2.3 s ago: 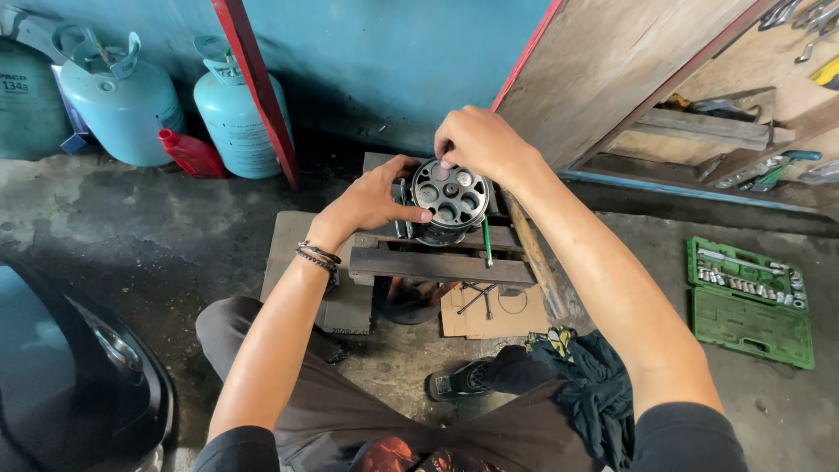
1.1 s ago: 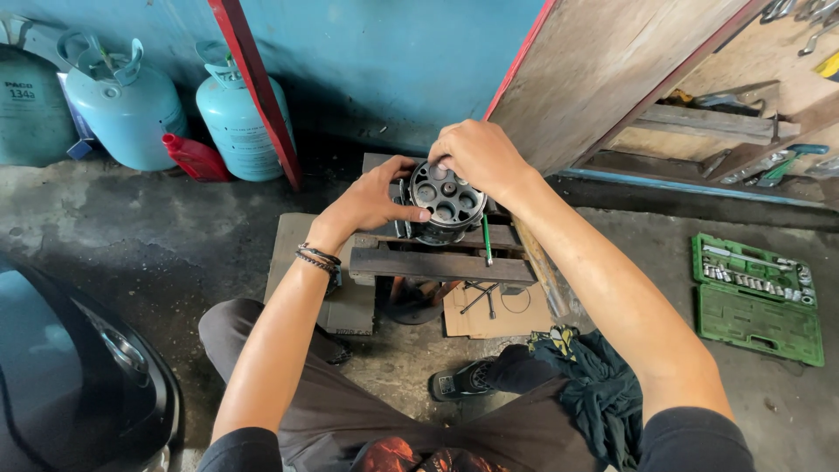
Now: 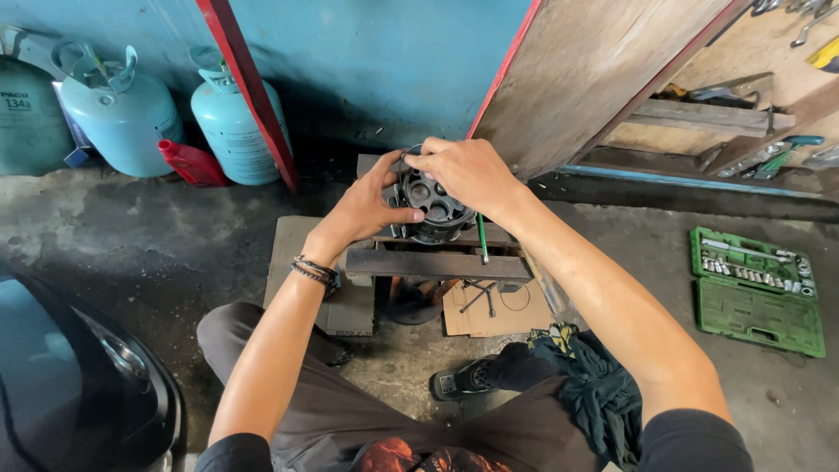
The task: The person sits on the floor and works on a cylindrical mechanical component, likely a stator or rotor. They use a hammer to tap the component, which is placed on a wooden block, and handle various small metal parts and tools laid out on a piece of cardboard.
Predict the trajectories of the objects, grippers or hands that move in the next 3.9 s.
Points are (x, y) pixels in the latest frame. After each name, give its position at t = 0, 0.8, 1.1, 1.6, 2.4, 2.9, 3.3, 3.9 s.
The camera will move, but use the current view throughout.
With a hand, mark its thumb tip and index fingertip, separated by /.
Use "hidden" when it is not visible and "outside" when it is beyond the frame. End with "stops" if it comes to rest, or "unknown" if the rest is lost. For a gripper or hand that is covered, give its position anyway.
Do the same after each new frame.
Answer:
thin black O-ring: hidden (440, 134) (444, 128) (500, 137) (526, 257) (532, 287) (518, 288) (511, 290)
left hand: (424, 219)/(406, 155) (438, 223)/(414, 146) (449, 224)/(430, 152) (453, 191)/(449, 158) (570, 333)/(578, 328) (501, 325)/(503, 319) (497, 314)/(498, 303) (463, 321)/(445, 315)
right hand: (426, 168)/(410, 169) (415, 163)/(411, 163) (462, 148)/(451, 152) (550, 141)/(540, 150) (618, 226)/(616, 223) (544, 295)/(542, 295) (524, 299)/(523, 298) (485, 317)/(480, 318)

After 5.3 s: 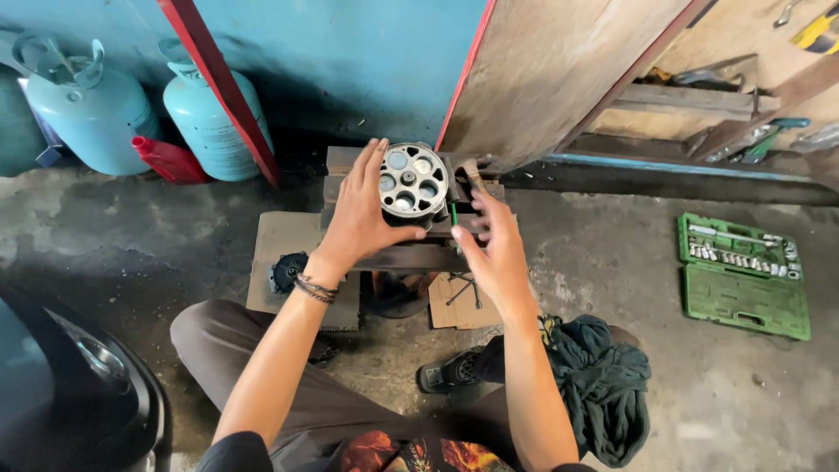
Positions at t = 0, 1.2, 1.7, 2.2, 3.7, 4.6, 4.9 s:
claw hammer with wooden handle: (478, 187) (478, 187) (478, 187) (495, 209) (492, 214) stops
left hand: (426, 238)/(384, 143) (419, 223)/(401, 154) (419, 219)/(405, 164) (415, 216)/(393, 133) (423, 208)/(394, 133) stops
right hand: (455, 228)/(474, 194) (437, 226)/(463, 183) (434, 227)/(459, 185) (493, 230)/(506, 209) (471, 248)/(494, 220) (459, 229)/(466, 221) (459, 223)/(464, 217)

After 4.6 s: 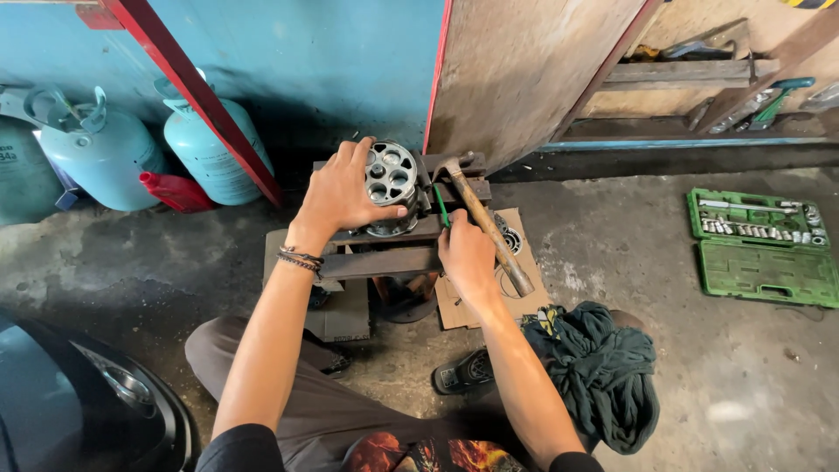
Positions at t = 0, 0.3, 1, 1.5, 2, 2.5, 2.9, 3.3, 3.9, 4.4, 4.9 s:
cylindrical metal compressor body: (389, 182) (390, 182) (385, 182) (386, 187) (391, 186) (389, 177) (395, 170) (401, 172) (403, 182) (405, 188) (391, 201)
green L-shaped hex key: (442, 208) (440, 204) (460, 225) (452, 230) (524, 193) (525, 250) (503, 296) (498, 284) (512, 282) (520, 277) (537, 261)
left hand: (404, 215)/(369, 142) (405, 216)/(369, 143) (400, 214)/(364, 142) (400, 222)/(368, 144) (400, 222)/(371, 143) (400, 208)/(363, 132) (397, 198)/(365, 124) (395, 205)/(370, 130) (391, 223)/(370, 141) (393, 233)/(375, 148) (382, 244)/(365, 156)
right hand: (447, 232)/(454, 223) (445, 225)/(450, 219) (488, 216)/(475, 221) (480, 247)/(468, 233) (546, 219)/(538, 204) (529, 271)/(521, 264) (497, 309)/(489, 305) (487, 311)/(480, 306) (491, 308)/(487, 304) (477, 318)/(495, 317) (467, 322)/(470, 315)

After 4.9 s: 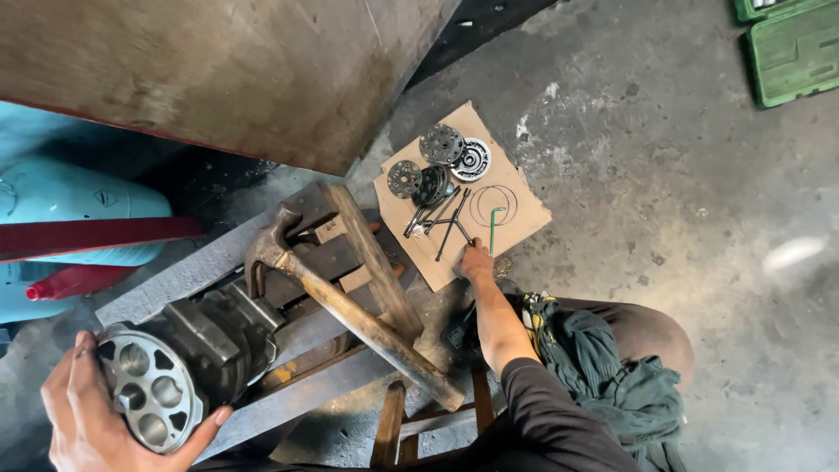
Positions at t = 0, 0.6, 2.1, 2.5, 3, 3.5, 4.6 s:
cylindrical metal compressor body: (177, 371) (167, 369) outside outside outside outside (125, 398)
Y-shaped socket wrench: (455, 220) (476, 218) outside outside outside (262, 445) (293, 386)
left hand: (223, 403)/(80, 340) (220, 402)/(70, 333) outside outside outside/(290, 403) outside (228, 363)/(111, 277)
right hand: (464, 262)/(466, 250) (478, 222)/(480, 209) outside outside (344, 423)/(352, 412) (324, 400)/(327, 386) (335, 381)/(343, 350)

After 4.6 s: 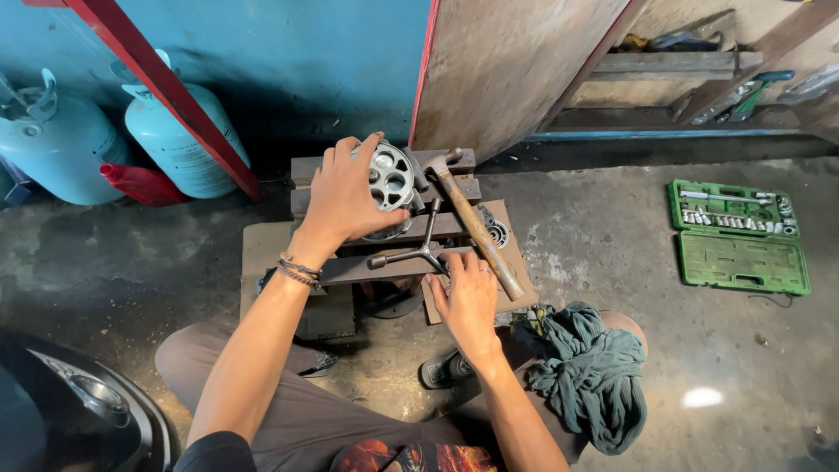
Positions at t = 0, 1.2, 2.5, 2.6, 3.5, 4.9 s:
cylindrical metal compressor body: (384, 185) (358, 201) (359, 201) (360, 198) (363, 206) (375, 199)
Y-shaped socket wrench: (425, 250) (407, 261) stops
left hand: (401, 216)/(378, 137) (343, 221)/(307, 175) (343, 208)/(319, 163) (341, 205)/(318, 161) (335, 172)/(342, 185) (354, 248)/(339, 170)
right hand: (425, 278)/(440, 259) (434, 278)/(446, 257) (422, 266)/(443, 231) (409, 262)/(433, 217) (384, 239)/(415, 227) (400, 244)/(408, 204)

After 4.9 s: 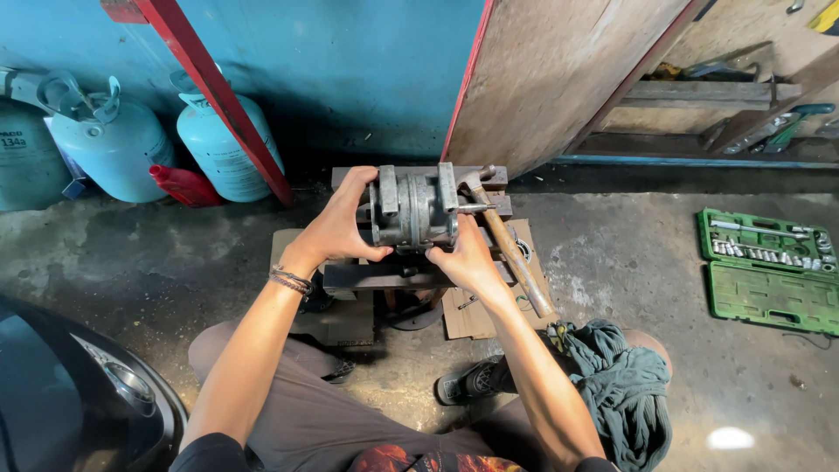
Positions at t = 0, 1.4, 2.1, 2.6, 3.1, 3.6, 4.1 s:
cylindrical metal compressor body: (413, 208) (409, 209) (400, 211) (401, 208) (397, 206) stops
claw hammer with wooden handle: (506, 244) (506, 244) (506, 244) (500, 228) (529, 212) (482, 239) (444, 250)
left hand: (387, 255)/(379, 179) (387, 249)/(381, 180) (384, 255)/(373, 187) (391, 254)/(365, 170) stops
right hand: (430, 254)/(440, 217) (436, 248)/(435, 226) (435, 253)/(444, 220) (501, 254)/(517, 237) (532, 244)/(540, 232) (494, 277)/(473, 269) (452, 286)/(429, 281)

